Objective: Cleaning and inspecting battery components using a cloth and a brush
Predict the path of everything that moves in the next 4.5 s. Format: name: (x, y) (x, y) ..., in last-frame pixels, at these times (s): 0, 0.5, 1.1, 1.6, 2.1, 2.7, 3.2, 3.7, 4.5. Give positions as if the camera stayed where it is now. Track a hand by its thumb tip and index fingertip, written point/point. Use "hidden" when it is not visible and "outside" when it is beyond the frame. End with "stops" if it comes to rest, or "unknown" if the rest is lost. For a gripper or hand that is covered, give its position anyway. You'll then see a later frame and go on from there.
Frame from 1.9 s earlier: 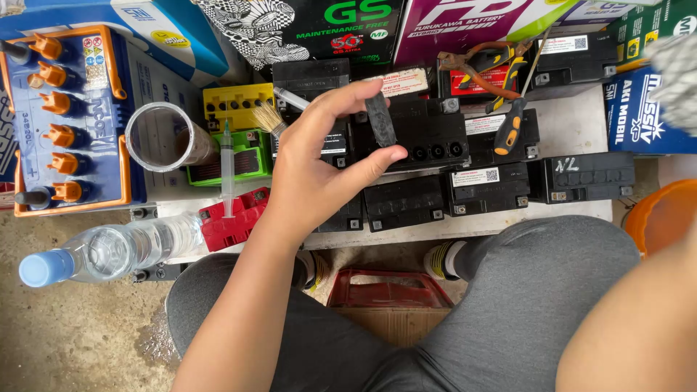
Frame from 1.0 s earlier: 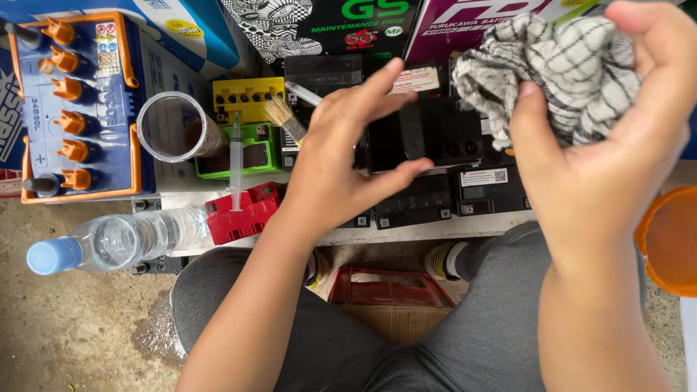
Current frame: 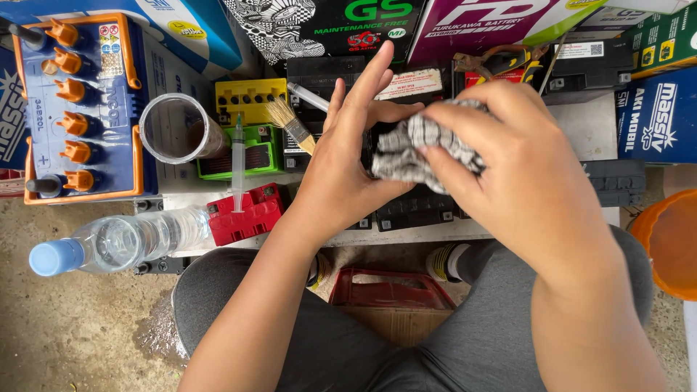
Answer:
black battery cap strip: (418, 131) (419, 130) (422, 141) (424, 150) (420, 120) (419, 133) (396, 126) (390, 118) (406, 122)
black and white checkered cloth: (427, 147) (442, 170) (435, 132) (441, 122) (449, 140) (494, 153) (446, 145) (438, 144) (445, 153)
left hand: (424, 173)/(385, 53) (429, 169)/(386, 53) (423, 167)/(378, 52) (433, 170)/(381, 49) (433, 169)/(382, 50) (429, 165)/(401, 66) (395, 143)/(409, 118) (388, 132)/(413, 106) (407, 148)/(408, 112)
right hand: (433, 149)/(429, 110) (443, 171)/(435, 141) (419, 157)/(419, 111) (433, 128)/(427, 98) (442, 145)/(438, 115) (477, 146)/(475, 111) (431, 137)/(435, 119) (422, 139)/(433, 112) (436, 138)/(434, 123)

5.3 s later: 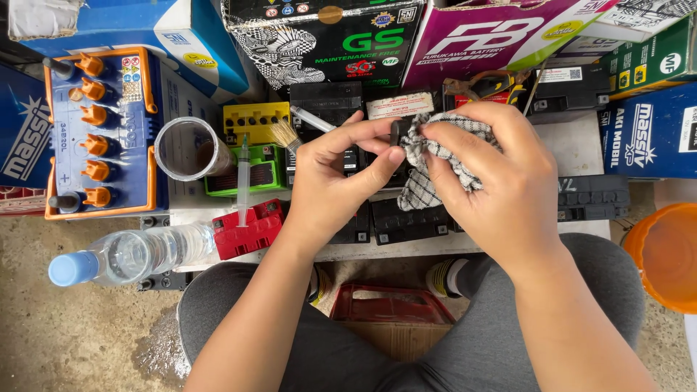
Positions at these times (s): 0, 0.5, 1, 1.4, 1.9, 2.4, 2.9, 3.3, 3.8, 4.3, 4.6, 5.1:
black battery cap strip: (397, 134) (404, 139) (400, 132) (397, 130) (389, 131) (389, 135) (398, 134) (383, 126) (379, 121) (382, 128) (394, 132) (393, 129)
black and white checkered cloth: (444, 156) (444, 157) (431, 163) (442, 156) (435, 158) (433, 159) (437, 163) (425, 165) (430, 161) (426, 158) (434, 162) (434, 162)
left hand: (401, 156)/(397, 127) (402, 162)/(402, 129) (399, 153)/(398, 125) (393, 150)/(394, 126) (386, 148)/(393, 119) (391, 157)/(392, 123) (391, 155)/(389, 122) (387, 149)/(375, 126) (384, 144)/(372, 121) (386, 146)/(376, 119) (390, 152)/(382, 123) (389, 152)/(385, 122)
right hand: (437, 144)/(430, 129) (435, 146)/(430, 133) (427, 155)/(425, 136) (442, 138)/(443, 122) (434, 139)/(430, 126) (406, 161)/(425, 123) (432, 144)/(432, 131) (426, 155)/(420, 135) (429, 152)/(410, 140) (428, 150)/(408, 141) (434, 141)/(432, 126) (406, 172)/(421, 143)

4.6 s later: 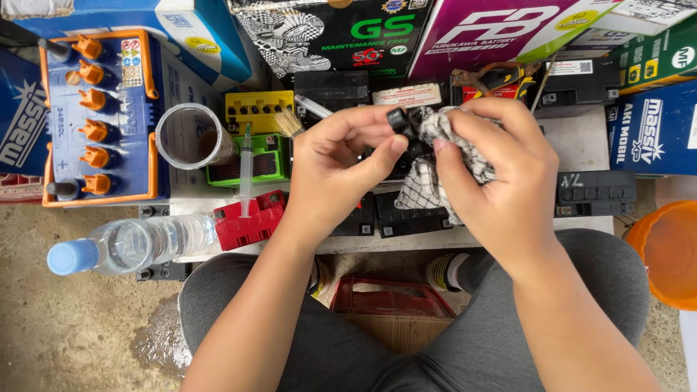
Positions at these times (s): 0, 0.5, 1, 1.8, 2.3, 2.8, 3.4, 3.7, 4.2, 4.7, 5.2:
left hand: (399, 149)/(392, 118) (398, 148)/(394, 117) (393, 144)/(388, 114) (395, 145)/(390, 115) (408, 161)/(408, 118) (403, 160)/(413, 122) (399, 145)/(399, 110) (405, 158)/(409, 116) (402, 151)/(405, 113) (404, 160)/(406, 118) (405, 157)/(402, 105)
right hand: (445, 138)/(443, 122) (415, 169)/(431, 140) (421, 152)/(414, 143) (419, 160)/(417, 149) (419, 145)/(435, 125) (419, 153)/(427, 135) (456, 142)/(460, 131) (419, 159)/(425, 140) (442, 132)/(453, 117) (425, 150)/(426, 132) (434, 156)/(433, 133)

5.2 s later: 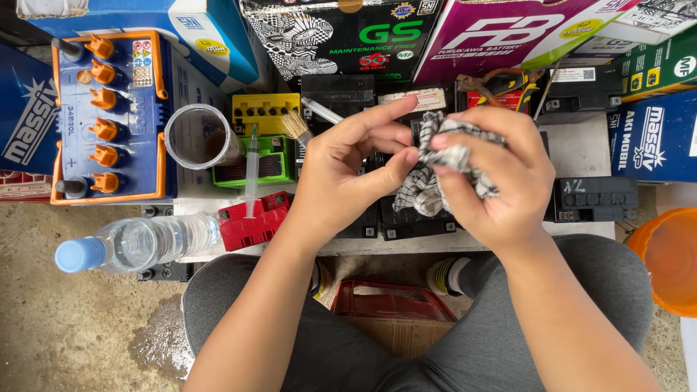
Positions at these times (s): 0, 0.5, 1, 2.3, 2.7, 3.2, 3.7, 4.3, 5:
black battery cap strip: (416, 133) (410, 125) (414, 133) (424, 141) (402, 114) (417, 137) (417, 133) (410, 119) (412, 122)
left hand: (412, 161)/(411, 109) (407, 151)/(406, 107) (410, 153)/(416, 112) (416, 155)/(421, 118) (396, 137)/(390, 90) (416, 155)/(416, 118) (408, 146)/(415, 110) (402, 142)/(400, 101) (408, 144)/(416, 113)
right hand: (442, 161)/(441, 137) (441, 148)/(443, 129) (434, 144)/(444, 128) (441, 136)/(452, 123) (419, 156)/(422, 141) (433, 149)/(437, 117) (464, 133)/(462, 119) (432, 152)/(429, 136) (434, 151)/(434, 131)

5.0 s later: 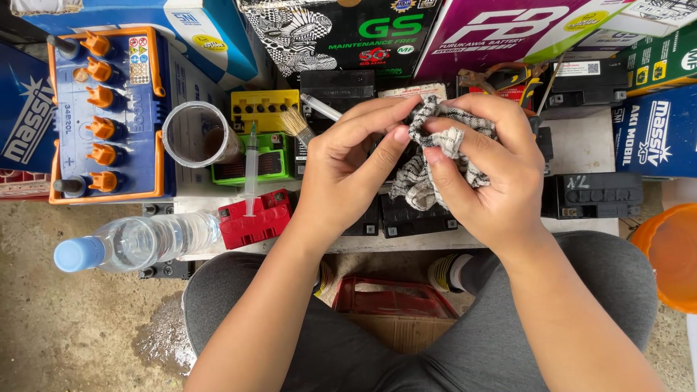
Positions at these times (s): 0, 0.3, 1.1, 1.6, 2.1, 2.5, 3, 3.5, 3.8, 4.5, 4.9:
black battery cap strip: (411, 114) (411, 116) (415, 126) (414, 119) (400, 115) (393, 110) (387, 105) (382, 100) (383, 98) (395, 106) (401, 110)
black and white checkered cloth: (440, 152) (438, 150) (443, 160) (451, 157) (443, 160) (472, 161) (425, 158) (505, 119) (431, 134) (437, 143) (436, 163)
left hand: (407, 137)/(415, 104) (407, 142)/(408, 108) (411, 147)/(414, 119) (409, 143)/(402, 96) (403, 136)/(395, 96) (396, 130)/(386, 86) (416, 154)/(418, 116) (381, 118)/(373, 72) (378, 112)/(371, 71) (403, 137)/(417, 98) (398, 139)/(397, 85)
right hand: (433, 143)/(433, 124) (428, 141)/(432, 122) (437, 153)/(432, 131) (457, 148)/(452, 118) (432, 154)/(424, 137) (490, 142)/(484, 114) (412, 174)/(434, 107) (509, 133)/(551, 80) (420, 165)/(416, 115) (444, 148)/(435, 104) (439, 166)/(420, 141)

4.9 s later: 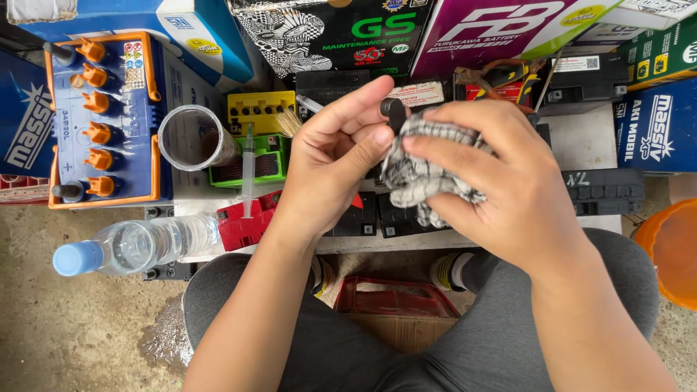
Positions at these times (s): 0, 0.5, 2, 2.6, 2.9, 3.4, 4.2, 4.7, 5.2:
black battery cap strip: (393, 112) (405, 127) (433, 155) (454, 162) (452, 164) (450, 165) stops
black and white checkered cloth: (429, 166) (439, 161) (493, 223) (487, 207) (485, 208) (482, 208) (484, 224) stops
left hand: (390, 141)/(389, 87) (402, 157)/(412, 109) (420, 165)/(424, 142) (432, 171)/(443, 156) (432, 170)/(440, 160) (434, 166)/(437, 148) (421, 153)/(405, 93) (434, 166)/(407, 94) (429, 161)/(399, 81)
right hand: (432, 168)/(412, 143) (436, 163)/(431, 133) (475, 186)/(479, 143) (476, 171)/(478, 148) (474, 172)/(475, 149) (468, 173)/(467, 151) (471, 151)/(460, 106) (463, 161)/(457, 113) (458, 158)/(451, 111)

